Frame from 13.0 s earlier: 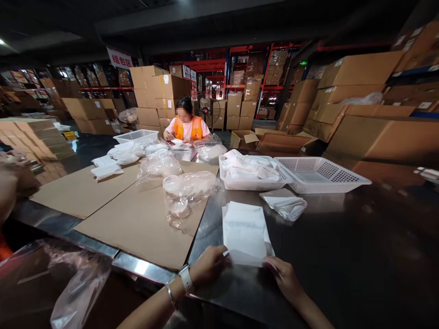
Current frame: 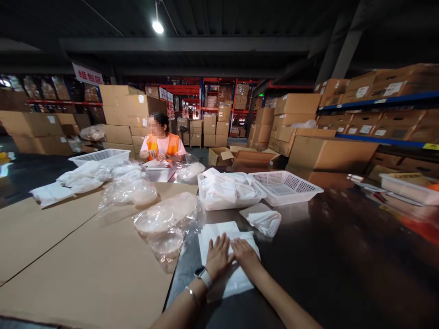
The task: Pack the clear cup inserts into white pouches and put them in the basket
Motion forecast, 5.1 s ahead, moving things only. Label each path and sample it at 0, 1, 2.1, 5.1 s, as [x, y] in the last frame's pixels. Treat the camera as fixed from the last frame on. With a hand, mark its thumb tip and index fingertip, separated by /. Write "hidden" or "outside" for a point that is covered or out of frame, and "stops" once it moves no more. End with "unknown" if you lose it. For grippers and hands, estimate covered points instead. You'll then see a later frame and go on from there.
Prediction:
white pouch: [240, 245] [227, 183] hidden hidden
clear plastic bag of cup inserts: [168, 225] [168, 225] [168, 225] [337, 277]
empty white plastic basket: [284, 187] [284, 187] [303, 200] [309, 200]
left hand: [234, 253]/[228, 238] [247, 278]/[243, 256] [244, 272]/[239, 255] unknown
right hand: [237, 251]/[230, 245] [222, 190]/[218, 186] [279, 213]/[278, 212] [274, 271]/[264, 265]

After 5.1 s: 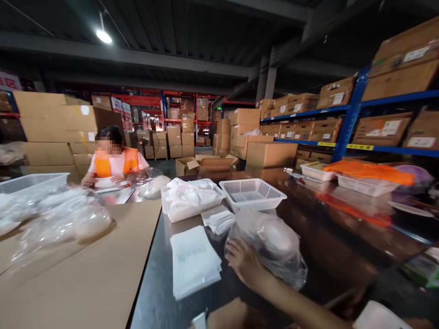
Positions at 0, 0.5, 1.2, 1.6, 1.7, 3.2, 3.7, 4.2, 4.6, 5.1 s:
clear plastic bag of cup inserts: [270, 245] [277, 246] [264, 260] [270, 230] [268, 225] [268, 223] [264, 220] stops
clear cup insert: hidden hidden hidden hidden hidden hidden [237, 225] [231, 227] [231, 227] [230, 238]

